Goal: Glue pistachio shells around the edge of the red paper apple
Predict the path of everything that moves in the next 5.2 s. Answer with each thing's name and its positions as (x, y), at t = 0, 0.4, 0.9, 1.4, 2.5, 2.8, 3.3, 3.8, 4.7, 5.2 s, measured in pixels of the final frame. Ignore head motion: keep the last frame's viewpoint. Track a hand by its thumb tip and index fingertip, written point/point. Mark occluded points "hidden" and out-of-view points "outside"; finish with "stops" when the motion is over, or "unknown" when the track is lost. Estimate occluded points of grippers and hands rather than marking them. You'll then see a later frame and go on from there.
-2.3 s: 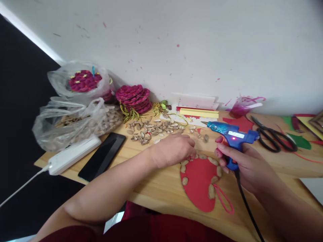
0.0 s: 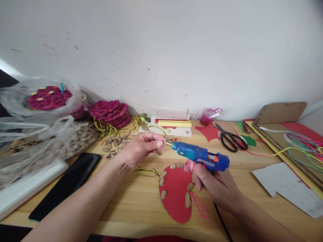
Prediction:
blue hot glue gun: (201, 156) (201, 155) (202, 154) (202, 154) (202, 155) (199, 158) (198, 159) (199, 158) (195, 146) (193, 148)
left hand: (165, 144)/(162, 140) (165, 144)/(163, 141) (164, 143)/(162, 140) (164, 143)/(162, 140) (163, 142)/(161, 139) (162, 141)/(159, 138) (163, 142)/(160, 139) (163, 141)/(159, 139) (168, 160)/(171, 164) (169, 166)/(172, 172)
right hand: (194, 162)/(191, 172) (193, 162)/(192, 173) (195, 161)/(194, 171) (194, 161)/(194, 172) (194, 161)/(194, 174) (191, 164)/(192, 175) (190, 166)/(192, 177) (191, 165)/(192, 175) (187, 148)/(188, 158) (184, 152)/(186, 161)

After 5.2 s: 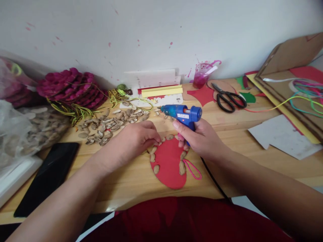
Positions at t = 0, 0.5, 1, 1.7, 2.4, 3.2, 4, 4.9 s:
left hand: (158, 141)/(162, 145) (158, 141)/(159, 147) (158, 140)/(159, 148) (151, 137)/(153, 142) (150, 138)/(150, 141) (157, 143)/(152, 145) stops

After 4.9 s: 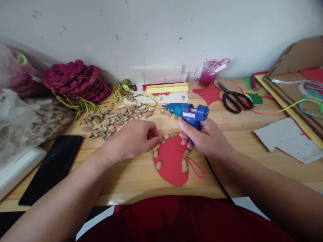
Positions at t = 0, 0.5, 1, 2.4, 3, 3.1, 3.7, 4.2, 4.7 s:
left hand: (161, 138)/(154, 140) (162, 140)/(159, 139) (162, 140)/(160, 139) (157, 139)/(161, 137) (156, 141)/(163, 141) (156, 141)/(164, 141) (157, 136)/(162, 137) (159, 136)/(162, 138) (160, 137)/(160, 137)

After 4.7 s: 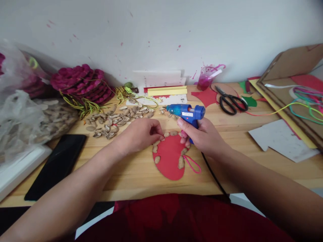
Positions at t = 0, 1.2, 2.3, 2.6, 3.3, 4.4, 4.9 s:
blue hot glue gun: (187, 113) (189, 111) (190, 111) (190, 111) (194, 108) stops
red paper apple with string loop: (170, 155) (167, 154) (163, 154) (163, 155) (167, 152) stops
left hand: (160, 136)/(160, 137) (160, 135)/(158, 134) (158, 131)/(155, 132) (144, 156)/(136, 149) (152, 128)/(149, 131) (157, 128)/(163, 127) (156, 134)/(159, 139)
right hand: (175, 120)/(181, 128) (176, 117)/(182, 123) (177, 117)/(181, 123) (178, 117)/(181, 122) (182, 114)/(184, 120) stops

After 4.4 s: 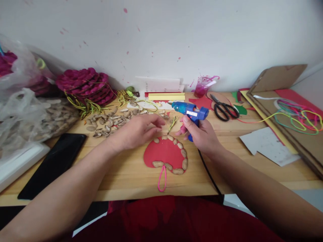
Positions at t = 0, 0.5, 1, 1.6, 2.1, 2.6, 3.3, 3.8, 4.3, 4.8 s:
blue hot glue gun: (192, 112) (191, 113) (187, 116) (186, 118) (186, 118) (187, 114) (186, 115) (199, 107) (202, 103) (184, 115)
left hand: (157, 130)/(163, 130) (156, 136)/(158, 141) (157, 137)/(157, 139) (158, 134)/(154, 137) (155, 141)/(155, 137) (157, 139)/(159, 136) (156, 138)/(159, 135) (161, 139)/(161, 135) (160, 142)/(161, 137) (158, 143)/(162, 135)
right hand: (183, 116)/(181, 123) (181, 118)/(180, 124) (178, 120)/(179, 128) (176, 122)/(178, 131) (176, 121)/(177, 131) (180, 120)/(177, 128) (180, 121)/(179, 127) (191, 111)/(189, 120) (194, 107)/(191, 115) (182, 118)/(178, 122)

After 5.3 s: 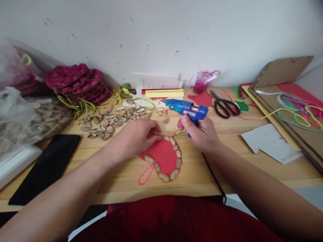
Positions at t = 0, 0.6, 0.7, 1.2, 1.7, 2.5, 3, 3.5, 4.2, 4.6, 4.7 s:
blue hot glue gun: (189, 110) (182, 115) (182, 115) (182, 115) (186, 111) (191, 109) (192, 108) (188, 111) (187, 112) (197, 104) (198, 103)
left hand: (158, 136)/(158, 135) (159, 137)/(159, 137) (159, 138)/(159, 137) (158, 136)/(160, 137) (154, 130)/(155, 132) (164, 127)/(164, 129) (169, 131)/(173, 129) (170, 135)/(176, 129) (179, 150)/(183, 129) (172, 136)/(173, 128) (165, 126)/(156, 132)
right hand: (182, 115)/(180, 124) (176, 121)/(176, 132) (176, 121)/(176, 132) (176, 121)/(176, 131) (180, 115)/(178, 125) (179, 116)/(178, 122) (174, 128)/(178, 118) (175, 130)/(177, 119) (180, 128)/(180, 119) (179, 121)/(184, 114) (178, 120)/(183, 114)

